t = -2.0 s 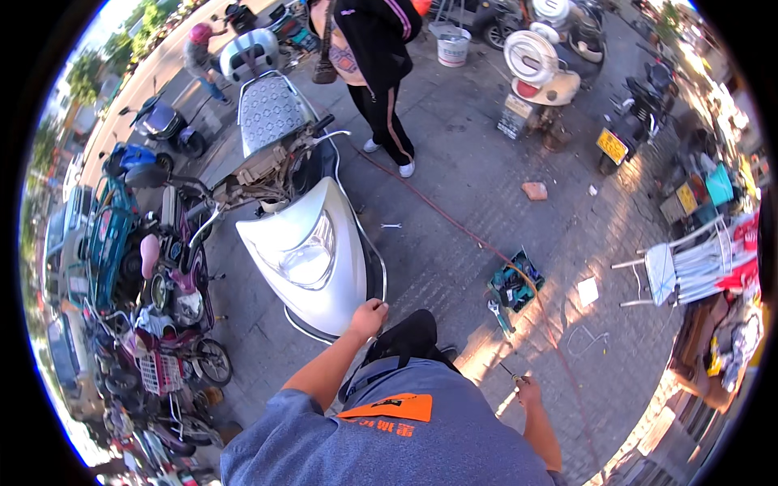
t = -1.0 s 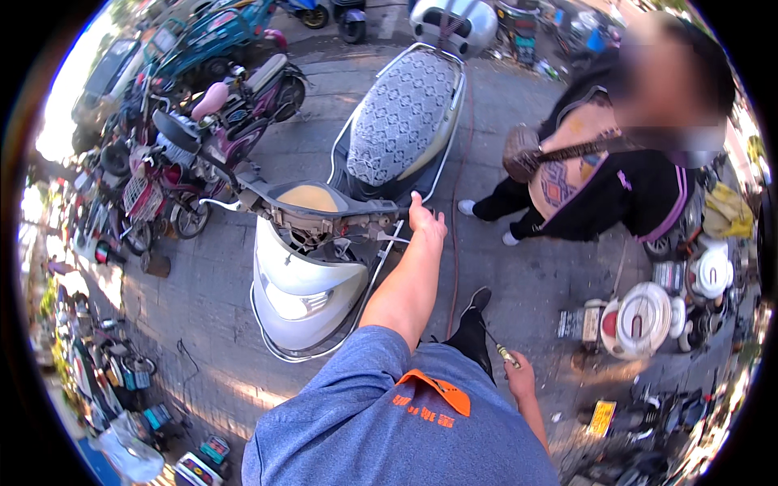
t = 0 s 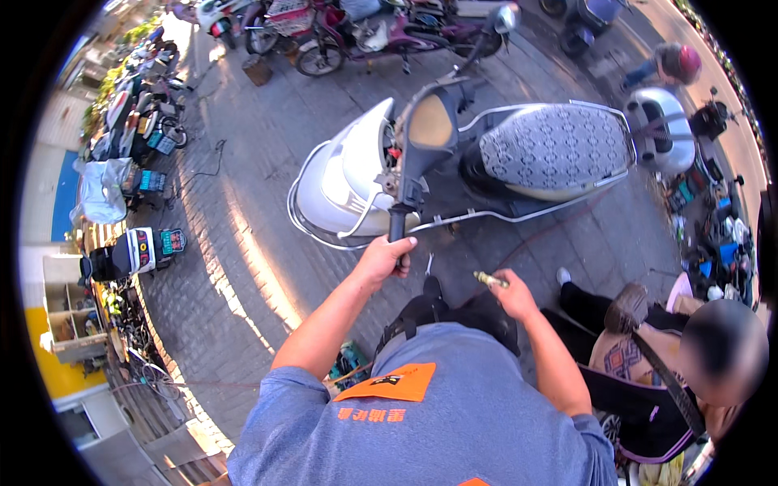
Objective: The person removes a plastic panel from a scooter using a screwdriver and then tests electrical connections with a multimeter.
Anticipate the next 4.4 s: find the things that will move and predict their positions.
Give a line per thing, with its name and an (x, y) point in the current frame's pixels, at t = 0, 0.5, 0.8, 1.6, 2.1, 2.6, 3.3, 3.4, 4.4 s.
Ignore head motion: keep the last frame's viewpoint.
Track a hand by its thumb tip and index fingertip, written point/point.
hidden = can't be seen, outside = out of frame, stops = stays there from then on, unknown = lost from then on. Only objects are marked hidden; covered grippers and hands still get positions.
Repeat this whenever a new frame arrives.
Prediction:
yellow-handled screwdriver: (483, 277) (466, 210) (457, 205) (449, 194) (445, 186) (446, 180) (449, 170) (449, 170) (450, 162)
scooter handlebar with dashboard: (425, 131) (426, 167) stops
left hand: (414, 239)/(406, 249) (410, 257)/(389, 242) (401, 205)/(366, 200) (397, 209)/(370, 191) (399, 196)/(374, 177) (404, 198)/(390, 185) (401, 197)/(391, 184) (401, 196)/(391, 183) (409, 189)/(401, 184)
right hand: (491, 285)/(495, 278) (490, 210)/(484, 214) (476, 205)/(472, 205) (472, 197)/(462, 187) (470, 189)/(461, 179) (469, 180)/(460, 173) (468, 167)/(459, 159) (469, 167)/(458, 157) (474, 154)/(469, 152)

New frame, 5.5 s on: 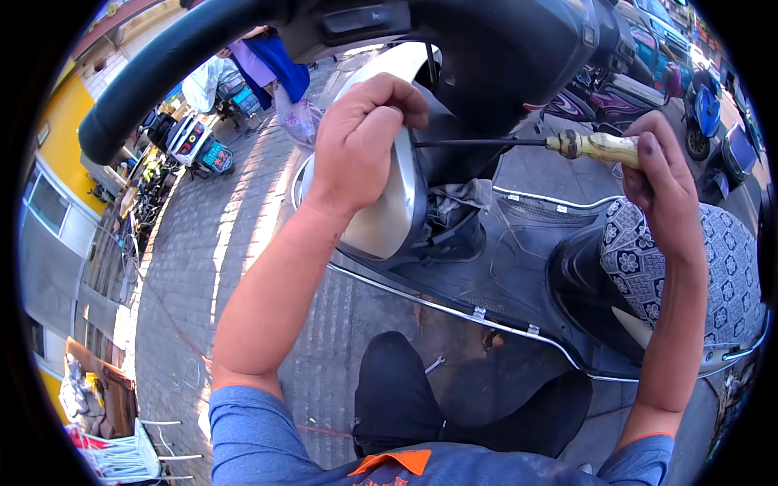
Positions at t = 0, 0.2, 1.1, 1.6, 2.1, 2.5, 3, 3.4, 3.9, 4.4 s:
yellow-handled screwdriver: (553, 143) (549, 143) (556, 140) (557, 144) (552, 143) (560, 152) (562, 161) (564, 149) (566, 161) (570, 171)
left hand: (395, 115)/(423, 111) (393, 112)/(419, 108) (393, 118)/(419, 112) (393, 119)/(417, 113) (392, 119)/(417, 113) (390, 119)/(416, 113) (391, 118)/(415, 112) (409, 119)/(411, 122) (426, 130)/(415, 126) (421, 143)/(411, 122)
right hand: (636, 142)/(625, 128) (635, 142)/(619, 128) (656, 142)/(634, 118) (644, 152)/(626, 131) (641, 155)/(625, 128) (647, 160)/(631, 133) (646, 177)/(636, 153) (642, 167)/(634, 143) (630, 176)/(628, 161) (623, 195)/(637, 175)

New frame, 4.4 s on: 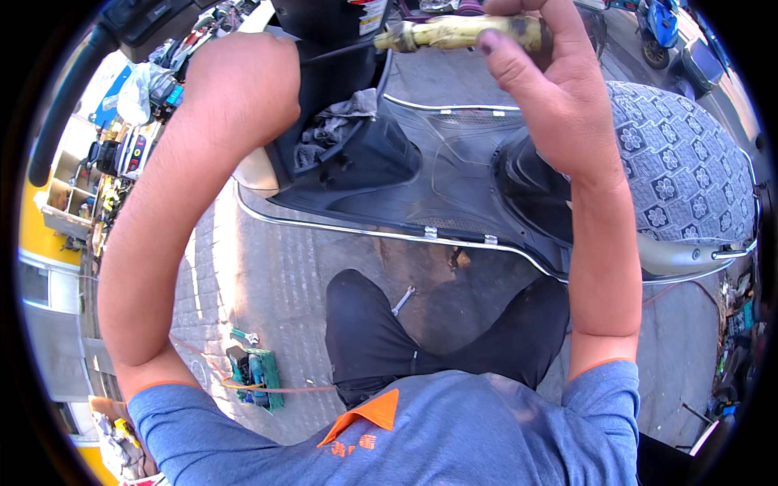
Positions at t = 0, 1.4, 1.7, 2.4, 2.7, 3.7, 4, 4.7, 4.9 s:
yellow-handled screwdriver: (401, 38) (430, 31) (446, 25) (454, 63) (421, 120) (413, 130) (417, 127) (429, 126) (429, 127)
left hand: (280, 77)/(268, 62) (240, 81)/(246, 58) (249, 77)/(252, 55) (277, 70)/(252, 68) (219, 46)/(222, 56) (185, 69)/(194, 76) (187, 68)/(196, 78) (177, 100)/(191, 99) (219, 184)/(236, 161)
right hand: (484, 42)/(496, 17) (457, 42)/(471, 12) (472, 39)/(485, 16) (530, 81)/(531, 67) (495, 121)/(497, 109) (472, 135)/(476, 129) (471, 147)/(474, 132) (511, 132)/(507, 120) (515, 131)/(505, 118)

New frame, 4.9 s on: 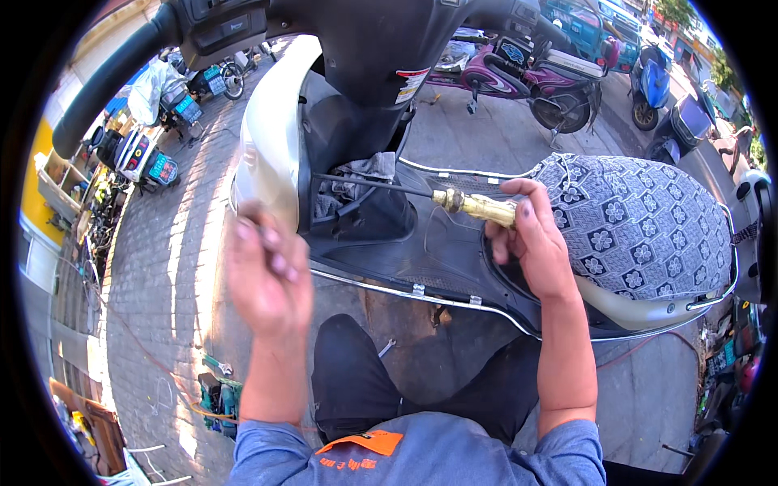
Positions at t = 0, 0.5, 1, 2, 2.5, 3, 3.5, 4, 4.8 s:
yellow-handled screwdriver: (441, 198) (451, 195) (454, 201) (441, 201) (438, 203) (439, 208) (441, 206) (439, 210) (445, 218)
left hand: (244, 221)/(263, 202) (342, 189)/(372, 182) (343, 171)/(375, 164) (332, 172)/(360, 162) (332, 176)/(361, 163) (331, 178)/(359, 155) (324, 178)/(343, 153) (323, 181)/(336, 155) (314, 197)/(326, 159)
right hand: (516, 209)/(508, 196) (516, 207)/(513, 193) (527, 208)/(511, 209) (513, 216)/(497, 206) (510, 221)/(496, 217) (514, 210)/(487, 212) (503, 236)/(512, 231) (507, 235)/(506, 210) (511, 247)/(511, 223)

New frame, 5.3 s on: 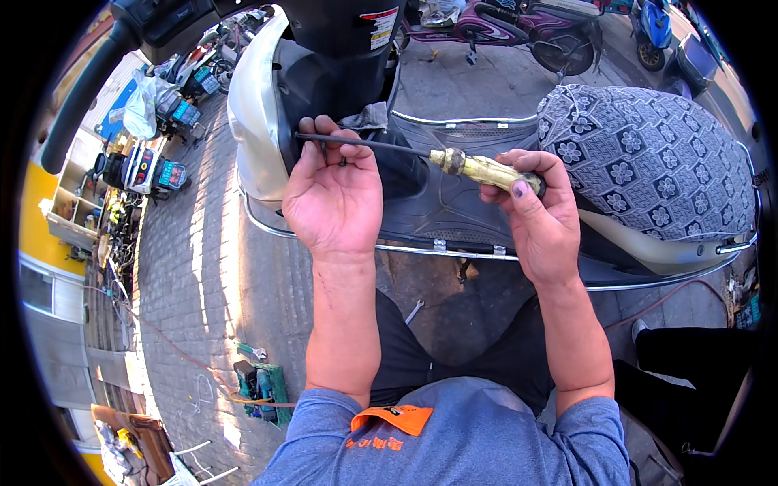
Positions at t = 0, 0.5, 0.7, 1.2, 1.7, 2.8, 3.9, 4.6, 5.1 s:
yellow-handled screwdriver: (440, 158) (438, 158) (437, 158) (438, 159) (435, 155) (438, 142) (468, 305) (463, 317) (460, 319)
left hand: (307, 147)/(306, 122) (309, 144)/(306, 125) (310, 145)/(306, 125) (307, 142)/(314, 126) (306, 141)/(312, 120) (295, 131)/(294, 132) (424, 250)/(432, 243) (438, 250)/(443, 247) (399, 216)/(409, 221)
right hand: (519, 184)/(517, 159) (516, 181)/(514, 161) (516, 183)/(515, 162) (520, 176)/(514, 152) (510, 174)/(499, 153) (504, 166)/(506, 145) (486, 317)/(483, 315) (483, 323)/(483, 321) (479, 325)/(479, 320)

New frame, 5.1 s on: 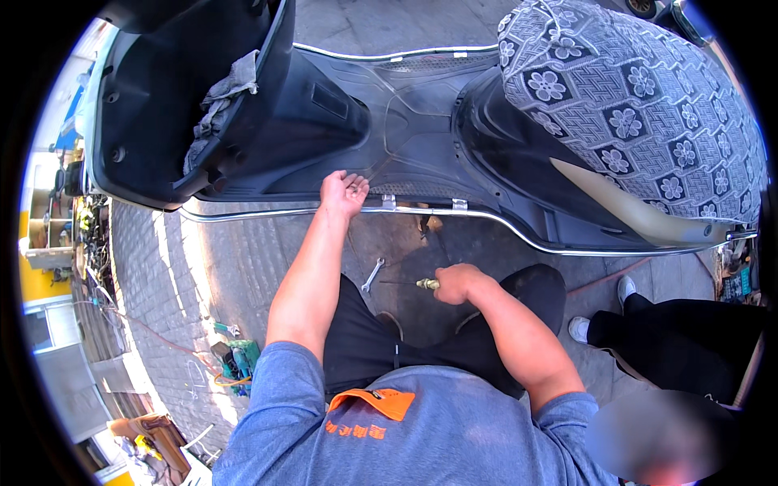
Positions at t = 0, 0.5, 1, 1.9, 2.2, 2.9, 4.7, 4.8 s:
yellow-handled screwdriver: (422, 283) (424, 286) (429, 284) (424, 283) (415, 299) (371, 372) hidden hidden
left hand: (343, 170)/(357, 173) (329, 160)/(349, 167) (336, 167)/(349, 169) (315, 260)/(336, 282) (346, 274)/(353, 305) (343, 415)/(340, 419) (112, 118)/(137, 40) (110, 119)/(132, 42)
right hand: (442, 291)/(443, 283) (443, 294)/(445, 285) (447, 295)/(450, 285) (435, 295)/(435, 276) (397, 315)/(402, 295) (442, 361)/(454, 328) (174, 72)/(240, 16) (164, 83)/(223, 28)

